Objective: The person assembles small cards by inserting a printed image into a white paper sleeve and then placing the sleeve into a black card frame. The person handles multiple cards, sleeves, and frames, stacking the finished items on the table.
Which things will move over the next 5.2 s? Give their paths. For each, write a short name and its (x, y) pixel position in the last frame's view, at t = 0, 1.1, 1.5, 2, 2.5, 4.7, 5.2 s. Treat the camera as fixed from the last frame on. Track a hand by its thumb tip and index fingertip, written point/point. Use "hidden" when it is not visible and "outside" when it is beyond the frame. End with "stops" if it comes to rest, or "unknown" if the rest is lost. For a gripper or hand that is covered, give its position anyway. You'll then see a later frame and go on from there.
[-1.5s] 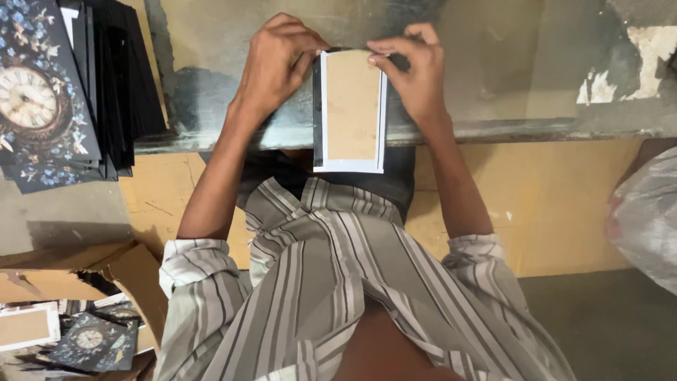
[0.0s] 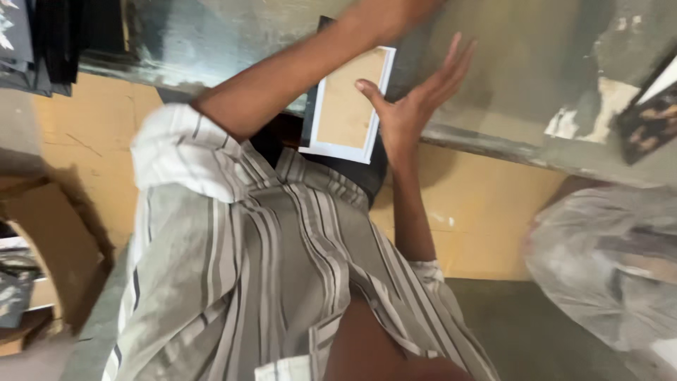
black card with tan panel and white border: (348, 97) (428, 48) (386, 61) (384, 66) (371, 79) (335, 106) (325, 111)
right hand: (354, 95)/(454, 57) (445, 80)/(471, 50) (459, 59)/(427, 66) (448, 45)/(432, 53) (424, 53)/(420, 37) (327, 117)/(392, 55) (315, 122)/(394, 55)

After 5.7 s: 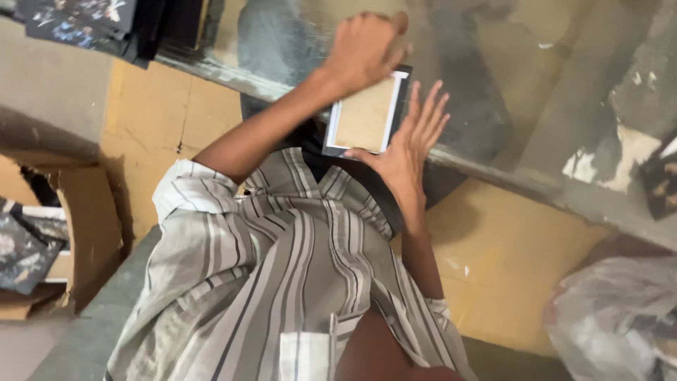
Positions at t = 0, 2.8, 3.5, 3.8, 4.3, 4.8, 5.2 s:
stack of black cards with tan panels: (85, 19) (258, 40) (276, 43) (274, 50) (343, 78) (401, 84) (394, 109)
left hand: (407, 51)/(385, 41) outside outside outside (256, 86)/(201, 1) (360, 113)/(348, 11) (387, 124)/outside
right hand: (343, 154)/(421, 91) (245, 26)/(243, 22) (271, 42)/(266, 36) (272, 56)/(268, 48) (357, 127)/(363, 87) (390, 108)/(431, 53) (419, 100)/(489, 34)

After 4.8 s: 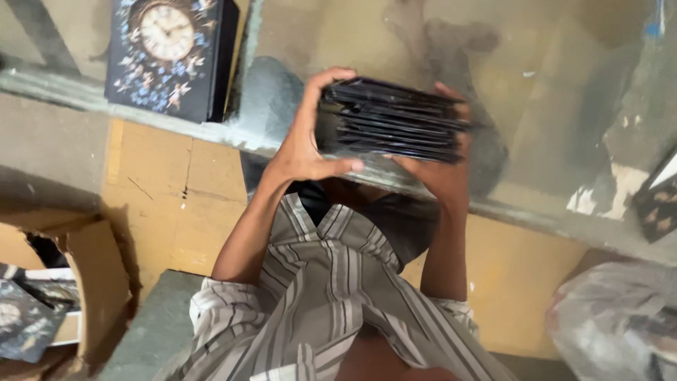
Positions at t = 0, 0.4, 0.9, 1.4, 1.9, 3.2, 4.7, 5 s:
stack of black cards with tan panels: (394, 119) (402, 138) (398, 124) (410, 143) (401, 110) (408, 141) (395, 115) (417, 135)
left hand: (360, 168)/(344, 79) (385, 174)/(342, 66) (381, 173)/(342, 64) (384, 199)/(352, 69) (381, 176)/(345, 63) (390, 163)/(379, 95) (358, 126)/(379, 84) (402, 160)/(417, 103)
right hand: (387, 154)/(421, 105) (413, 152)/(472, 84) (386, 190)/(440, 100) (404, 188)/(449, 126) (385, 189)/(458, 93) (395, 153)/(442, 107) (373, 135)/(432, 92) (405, 163)/(443, 115)

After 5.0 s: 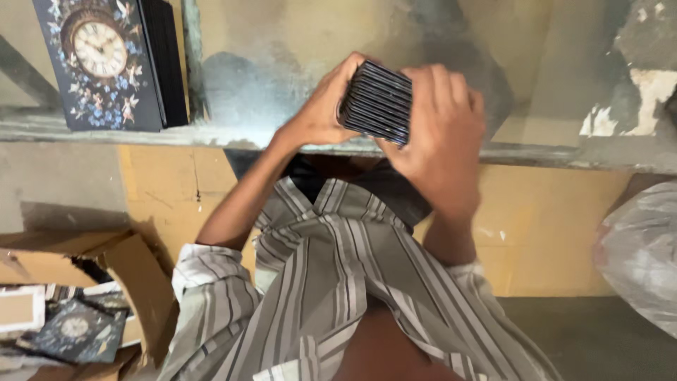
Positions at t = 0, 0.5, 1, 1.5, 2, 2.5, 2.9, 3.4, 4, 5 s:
stack of black cards with tan panels: (385, 104) (377, 117) (351, 105) (343, 98) (376, 61) (327, 84) stops
stack of black cards with floral clock print: (108, 57) (108, 57) (108, 57) (108, 57) (108, 57) (108, 57) (143, 49) (169, 73) (202, 72) (161, 92)
left hand: (378, 134)/(381, 65) (347, 135)/(347, 76) (331, 132)/(333, 79) (346, 124)/(316, 63) (300, 72)/(279, 35) (89, 41)/(92, 52) (98, 38)/(106, 42) (152, 131)/(95, 43) (184, 109)/(142, 57) (204, 123)/(156, 65)
right hand: (377, 138)/(404, 76) (374, 150)/(426, 79) (366, 133)/(390, 100) (371, 131)/(446, 68) (405, 85)/(422, 58) (193, 115)/(217, 53) (193, 100)/(201, 58) (209, 120)/(225, 28) (226, 114)/(234, 90) (167, 136)/(132, 66)

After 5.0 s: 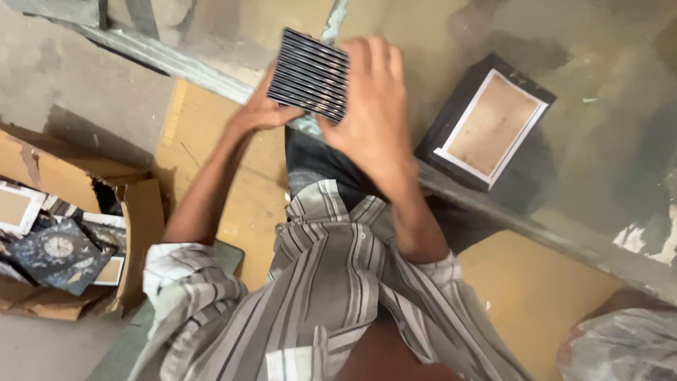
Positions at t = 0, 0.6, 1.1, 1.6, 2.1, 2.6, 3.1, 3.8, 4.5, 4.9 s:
stack of black cards with tan panels: (488, 124) (488, 124) (488, 124) (488, 124) (488, 124) (488, 124) (509, 122) (516, 140) (519, 165) (488, 146)
stack of black cards with floral clock print: (315, 77) (317, 96) (321, 94) (258, 51) (247, 67) (274, 61) (311, 53) stops
left hand: (308, 113)/(296, 49) (294, 112)/(306, 54) (293, 109)/(299, 51) (250, 33)/(249, 33) (258, 60)/(254, 52) unknown
right hand: (317, 118)/(343, 54) (317, 131)/(360, 80) (324, 122)/(377, 74) (323, 130)/(357, 93) (325, 124)/(351, 91) (418, 213)/(435, 201) (499, 155)/(525, 138) (499, 167)/(521, 139) (467, 197)/(525, 159) (507, 188)/(557, 176)

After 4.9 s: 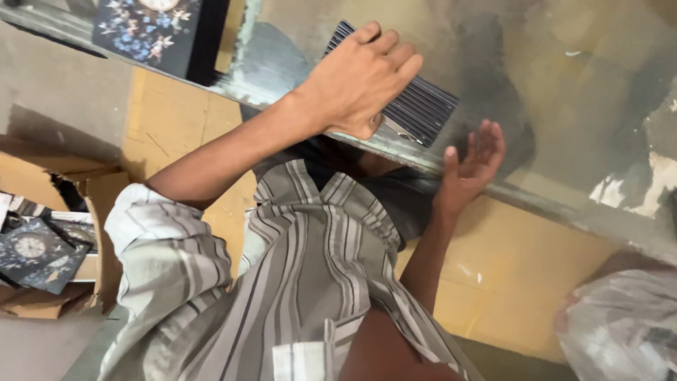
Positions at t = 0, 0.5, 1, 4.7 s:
stack of black cards with tan panels: (397, 90) (195, 37) (130, 17) hidden
left hand: (367, 110)/(396, 65) (158, 10)/outside outside unknown
right hand: (447, 145)/(496, 127) (452, 148)/(485, 135) (454, 145)/(486, 138) (459, 138)/(477, 135)

